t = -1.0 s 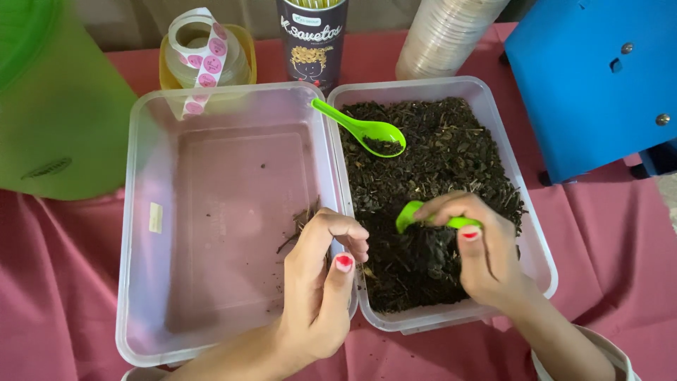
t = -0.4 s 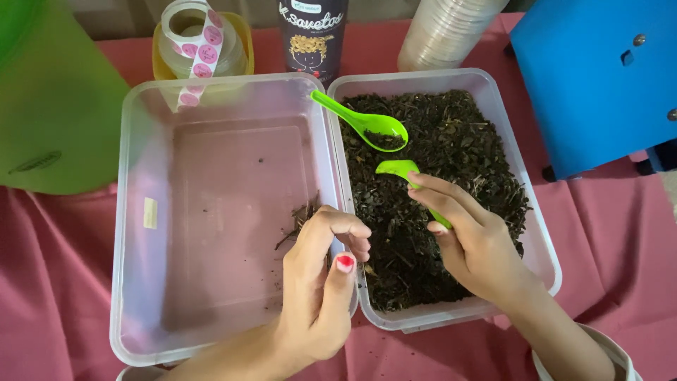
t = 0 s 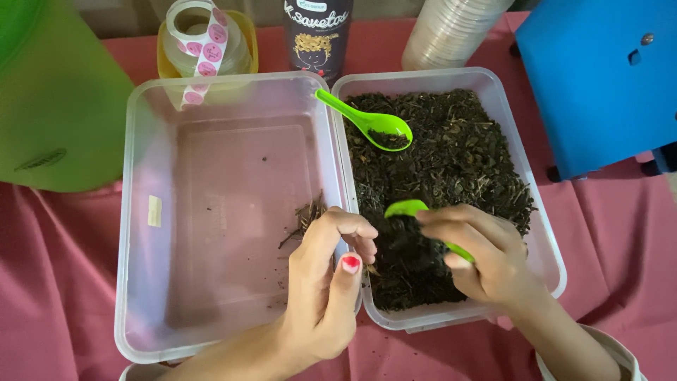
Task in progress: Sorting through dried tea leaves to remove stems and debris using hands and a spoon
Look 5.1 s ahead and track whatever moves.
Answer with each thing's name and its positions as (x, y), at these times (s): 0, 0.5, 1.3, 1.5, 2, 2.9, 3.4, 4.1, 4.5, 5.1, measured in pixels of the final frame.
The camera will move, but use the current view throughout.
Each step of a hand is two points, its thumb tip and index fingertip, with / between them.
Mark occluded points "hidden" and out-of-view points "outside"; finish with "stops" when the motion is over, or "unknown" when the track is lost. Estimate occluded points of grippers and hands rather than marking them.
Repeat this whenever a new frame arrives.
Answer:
green plastic soup spoon: (425, 220) (436, 249) (427, 187) (422, 197) (430, 206) (462, 218) (471, 237) (470, 235) (470, 234) (470, 227)
left hand: (348, 256)/(375, 243) (348, 256)/(375, 241) (346, 255)/(374, 240) (345, 253)/(376, 242) (347, 255)/(376, 243) (381, 254)/(389, 239) (382, 269)/(418, 254) (405, 271)/(421, 262) (409, 270)/(427, 262) (407, 261)/(420, 255)
right hand: (453, 259)/(425, 231) (442, 312)/(441, 271) (446, 213)/(426, 201) (450, 213)/(430, 210) (476, 197)/(451, 203) (552, 186)/(504, 206) (567, 183)/(508, 222) (570, 183)/(511, 219) (569, 182)/(510, 220) (567, 182)/(508, 212)

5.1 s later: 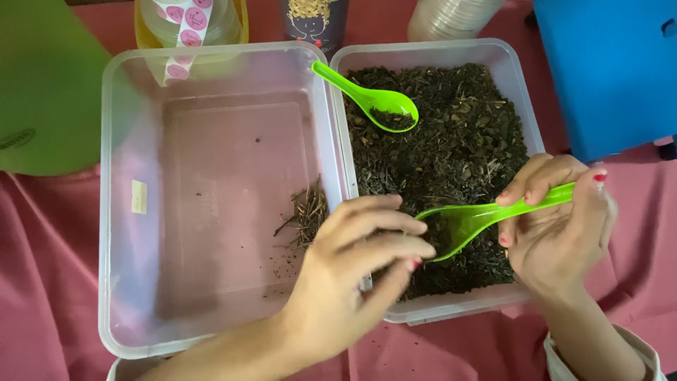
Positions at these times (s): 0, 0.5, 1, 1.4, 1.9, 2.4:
green plastic soup spoon: (481, 217) (473, 217) (472, 220) (472, 224) (477, 228) (465, 228)
left hand: (411, 255)/(427, 251) (364, 215)/(378, 194) (308, 222)/(330, 190) (364, 239)/(390, 207) (412, 267)/(415, 244) (407, 271)/(429, 261)
right hand: (596, 169)/(524, 202) (587, 168)/(526, 201) (589, 172)/(524, 202) (590, 172)/(526, 203) (591, 178)/(518, 219) (574, 172)/(509, 214)

